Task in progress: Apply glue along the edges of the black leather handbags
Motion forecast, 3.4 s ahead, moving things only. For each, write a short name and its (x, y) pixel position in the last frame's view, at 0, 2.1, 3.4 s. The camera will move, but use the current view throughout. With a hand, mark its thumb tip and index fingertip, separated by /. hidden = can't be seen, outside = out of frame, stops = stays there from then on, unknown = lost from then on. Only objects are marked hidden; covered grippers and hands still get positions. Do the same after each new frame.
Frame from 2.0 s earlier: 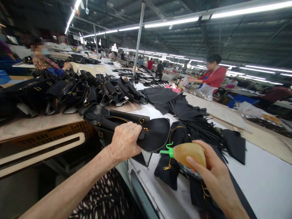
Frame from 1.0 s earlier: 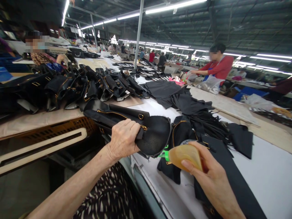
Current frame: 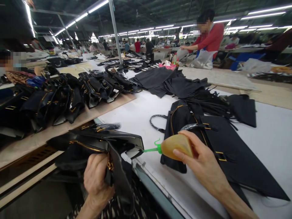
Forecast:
glue squeeze bottle with green nozzle: (176, 147) (172, 159) hidden
black leather handbag with gold zipper: (104, 152) (104, 156) outside
left hand: (113, 162)/(112, 163) (121, 171)/(113, 164) outside/(5, 139)
right hand: (175, 148)/(178, 135) (173, 160)/(175, 145) unknown

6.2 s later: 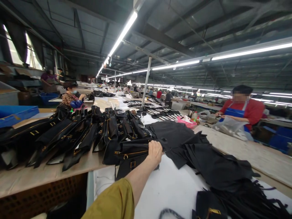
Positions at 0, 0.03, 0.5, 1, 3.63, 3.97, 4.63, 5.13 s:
black leather handbag with gold zipper: (130, 156) (131, 156) (130, 156) (134, 165) stops
left hand: (164, 150)/(158, 146) (164, 151)/(159, 146) (160, 162)/(163, 147) outside unknown

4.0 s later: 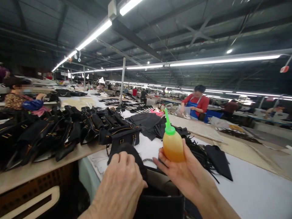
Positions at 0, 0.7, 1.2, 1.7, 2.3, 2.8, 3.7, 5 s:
glue squeeze bottle with green nozzle: (173, 145) (170, 154) (171, 159) (178, 172) (179, 176) (166, 172) (161, 167) (160, 170)
black leather handbag with gold zipper: (153, 192) (150, 212) outside (130, 217) (114, 208) (115, 210) (114, 209) (114, 212)
right hand: (179, 139)/(167, 141) (178, 145)/(161, 150) (177, 146)/(162, 150) (183, 164)/(169, 166) (178, 178)/(180, 160) (166, 175)/(167, 158) (160, 170)/(161, 156) (160, 175)/(159, 159)

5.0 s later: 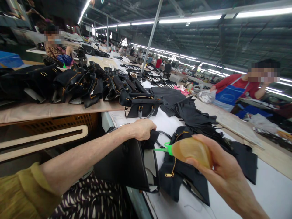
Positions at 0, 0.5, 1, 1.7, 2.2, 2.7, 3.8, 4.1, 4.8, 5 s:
glue squeeze bottle with green nozzle: (191, 152) (198, 169) (199, 173) (194, 161) (199, 179) (201, 183) (206, 169) (213, 175) (220, 185) (219, 190)
black leather handbag with gold zipper: (128, 161) (128, 161) (127, 160) (128, 160) (127, 160) (128, 160) (132, 137) (132, 142) (128, 150) (128, 152)
left hand: (145, 134)/(153, 134) (146, 134)/(152, 135) (146, 135)/(153, 135) (146, 136)/(151, 138) (145, 141)/(151, 138) (145, 144)/(150, 142) (137, 124)/(146, 119) (142, 133)/(152, 129) (142, 148)/(154, 142) (143, 152)/(156, 147)
right hand: (190, 157)/(192, 140) (197, 171)/(195, 151) (197, 178)/(195, 157) (193, 165)/(195, 146) (200, 180)/(198, 161) (201, 185)/(199, 165) (210, 169)/(206, 156) (217, 174)/(214, 161) (223, 185)/(228, 171) (221, 190)/(224, 174)

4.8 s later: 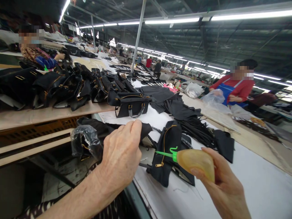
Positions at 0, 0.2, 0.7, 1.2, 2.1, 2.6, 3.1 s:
glue squeeze bottle with green nozzle: (195, 163) (194, 167) (193, 171) (191, 174) (190, 188) (189, 193) (186, 203)
black leather handbag with gold zipper: (113, 143) (113, 145) (113, 150) (112, 156) (114, 158) (115, 159) (115, 161)
left hand: (126, 140)/(138, 133) (127, 143)/(139, 138) (127, 149)/(139, 139) (123, 162)/(140, 140) (125, 170)/(138, 147) (125, 169)/(138, 148) (123, 170)/(137, 149)
right hand: (196, 162)/(201, 151) (194, 166)/(199, 154) (193, 170)/(198, 158) (191, 172)/(196, 160) (189, 184)/(193, 177) (189, 185)/(190, 182) (187, 194)/(187, 189)

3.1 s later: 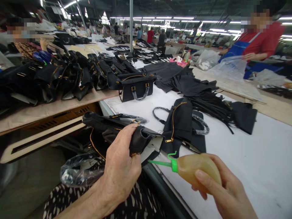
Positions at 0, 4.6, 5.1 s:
glue squeeze bottle with green nozzle: (197, 171) (145, 81) (159, 91)
black leather handbag with gold zipper: (120, 139) (127, 115) (128, 112)
right hand: (197, 164)/(198, 160) (148, 75)/(139, 81) (165, 79)/(152, 84)

